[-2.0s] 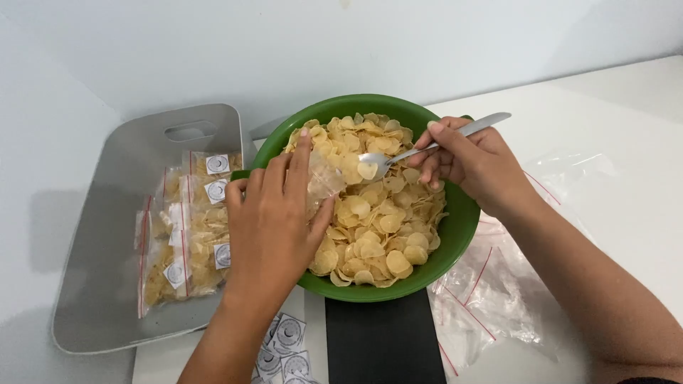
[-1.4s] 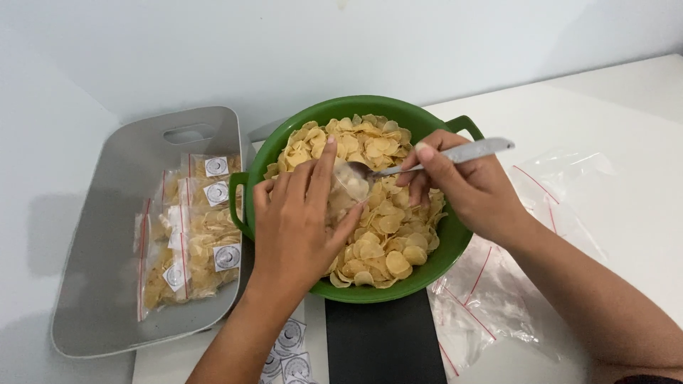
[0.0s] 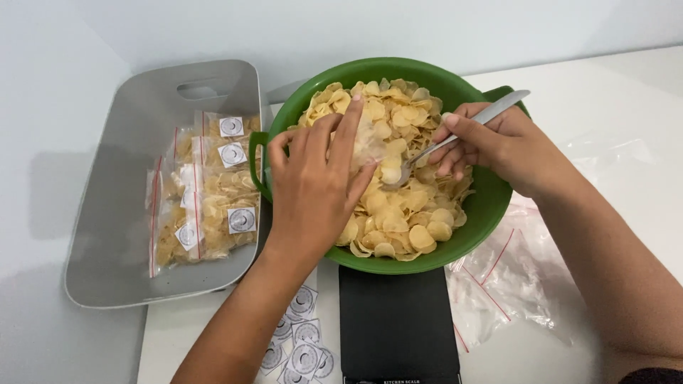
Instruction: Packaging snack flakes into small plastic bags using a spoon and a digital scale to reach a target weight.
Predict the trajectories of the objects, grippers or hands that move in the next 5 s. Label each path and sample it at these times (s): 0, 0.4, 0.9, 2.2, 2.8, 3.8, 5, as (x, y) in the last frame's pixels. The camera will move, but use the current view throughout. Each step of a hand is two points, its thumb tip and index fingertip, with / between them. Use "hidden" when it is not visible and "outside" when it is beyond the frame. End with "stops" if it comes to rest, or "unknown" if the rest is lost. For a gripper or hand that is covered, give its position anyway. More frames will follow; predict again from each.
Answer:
metal spoon: (448, 139) (485, 106) (464, 134) (464, 142) (473, 136) (454, 149) (461, 139)
small clear zip bag of snack flakes: (365, 146) (362, 132) (374, 162) (365, 161) (366, 172) stops
left hand: (371, 158)/(357, 103) (371, 145)/(345, 91) (402, 169)/(375, 106) (388, 170)/(359, 109) (392, 181)/(372, 120) (388, 177)/(366, 117) (387, 177)/(362, 114)
right hand: (446, 119)/(436, 141) (494, 81)/(483, 100) (467, 119)/(450, 132) (465, 113)/(448, 145) (485, 118)/(463, 139) (446, 134)/(429, 159) (472, 129)/(452, 141)

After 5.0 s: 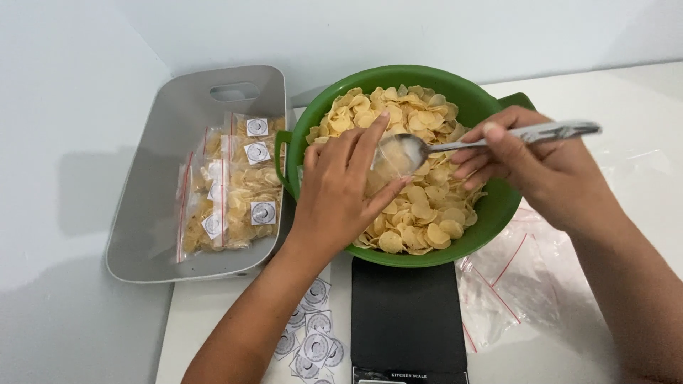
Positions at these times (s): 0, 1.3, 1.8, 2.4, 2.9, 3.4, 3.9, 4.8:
metal spoon: (477, 144) (491, 152) (488, 146) (514, 119) (490, 143) (509, 128) (509, 140) (491, 137)
right hand: (488, 135)/(469, 146) (481, 124)/(475, 167) (477, 122)/(465, 157) (528, 85)/(500, 120) (500, 131)/(469, 140) (511, 118)/(509, 137) (503, 114)/(505, 155) (506, 103)/(480, 137)

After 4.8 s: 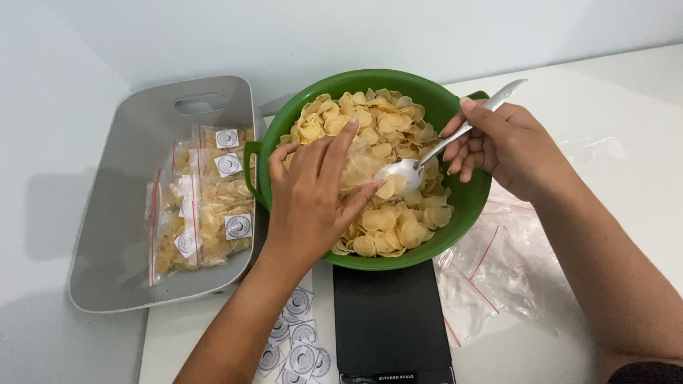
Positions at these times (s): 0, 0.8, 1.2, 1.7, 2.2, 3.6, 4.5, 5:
metal spoon: (454, 135) (440, 147) (461, 132) (459, 132) (448, 143) (453, 145) (462, 133) (457, 131)
right hand: (464, 102)/(443, 136) (452, 139)/(424, 145) (448, 121)/(458, 129) (454, 113)/(445, 152) (451, 112)/(434, 149) (453, 120)/(439, 154) (476, 97)/(453, 131) (477, 105)/(452, 129)

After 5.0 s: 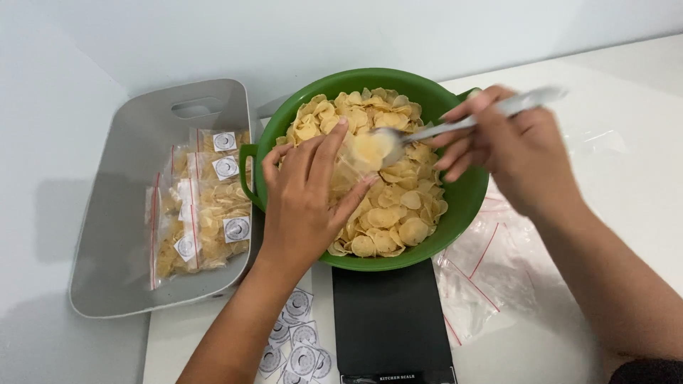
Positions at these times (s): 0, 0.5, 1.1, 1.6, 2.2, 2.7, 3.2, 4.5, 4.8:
metal spoon: (454, 126) (469, 119) (462, 139) (458, 137) (451, 133) (466, 120) (468, 123) (419, 151) (410, 177)
small clear zip bag of snack flakes: (348, 173) (349, 170) (350, 170) (349, 171) (350, 171) (353, 173) (345, 169) (284, 172) (298, 197)
left hand: (373, 179)/(343, 126) (370, 177)/(340, 124) (370, 179)/(342, 126) (370, 177)/(342, 127) (370, 178)/(342, 125) (374, 182)/(349, 127) (365, 176)/(337, 125) (236, 148)/(264, 118) (233, 139)/(292, 132)
right hand: (473, 99)/(449, 124) (474, 97)/(461, 121) (467, 106)/(453, 146) (462, 102)/(445, 145) (461, 99)/(440, 133) (483, 87)/(455, 116) (495, 110)/(456, 117) (418, 167)/(407, 158) (454, 207)/(412, 191)

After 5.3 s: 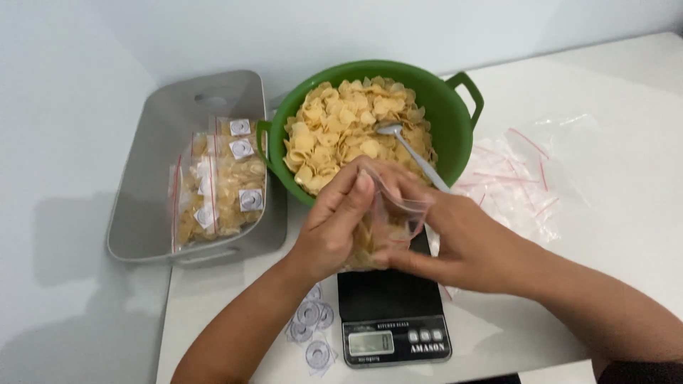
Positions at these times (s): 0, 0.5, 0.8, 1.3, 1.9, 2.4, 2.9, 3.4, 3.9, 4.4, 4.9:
small clear zip bag of snack flakes: (381, 224) (397, 250) (378, 266) (377, 264) (377, 272) (388, 275) stops
left hand: (367, 180)/(394, 200) (392, 290)/(384, 231) (370, 284)/(367, 244) (371, 270)/(366, 245) (349, 260)/(349, 240) (352, 255)/(357, 247) (349, 251)/(355, 246) (350, 251)/(355, 247) (357, 256)/(351, 247) (347, 259)/(340, 235) (351, 260)/(345, 236)
right hand: (377, 260)/(358, 183) (401, 252)/(408, 240) (384, 268)/(385, 245) (378, 288)/(382, 242) (400, 243)/(390, 240) (401, 234)/(398, 238) (400, 232)/(397, 236) (400, 233)/(396, 235) (396, 239)/(397, 235) (418, 230)/(411, 244) (416, 230)/(411, 246)

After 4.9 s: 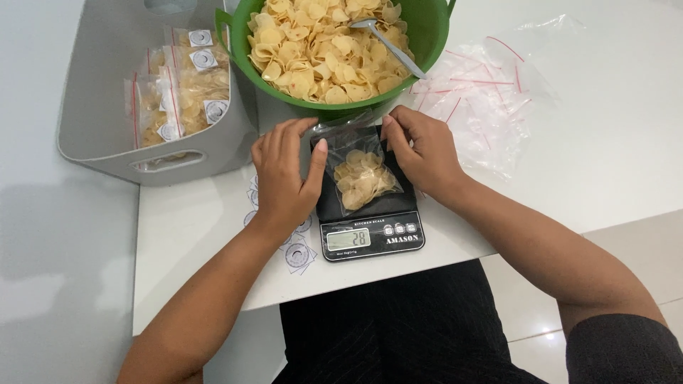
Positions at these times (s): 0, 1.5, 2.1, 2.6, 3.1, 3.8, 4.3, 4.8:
small clear zip bag of snack flakes: (360, 167) (360, 167) (362, 170) (370, 152) (368, 120) (345, 106) (330, 108) (245, 66)
left hand: (323, 143)/(316, 120) (329, 145)/(323, 121) (332, 147)/(338, 144) (341, 113)/(352, 119) (367, 92)/(355, 94) (317, 72)/(336, 93) (365, 132)/(326, 71) (297, 70)/(272, 45)
right hand: (389, 116)/(384, 136) (386, 118)/(384, 137) (404, 113)/(398, 134) (401, 121)/(386, 107) (385, 98)/(393, 73) (356, 74)/(343, 48) (350, 60)/(358, 41) (420, 56)/(384, 59)

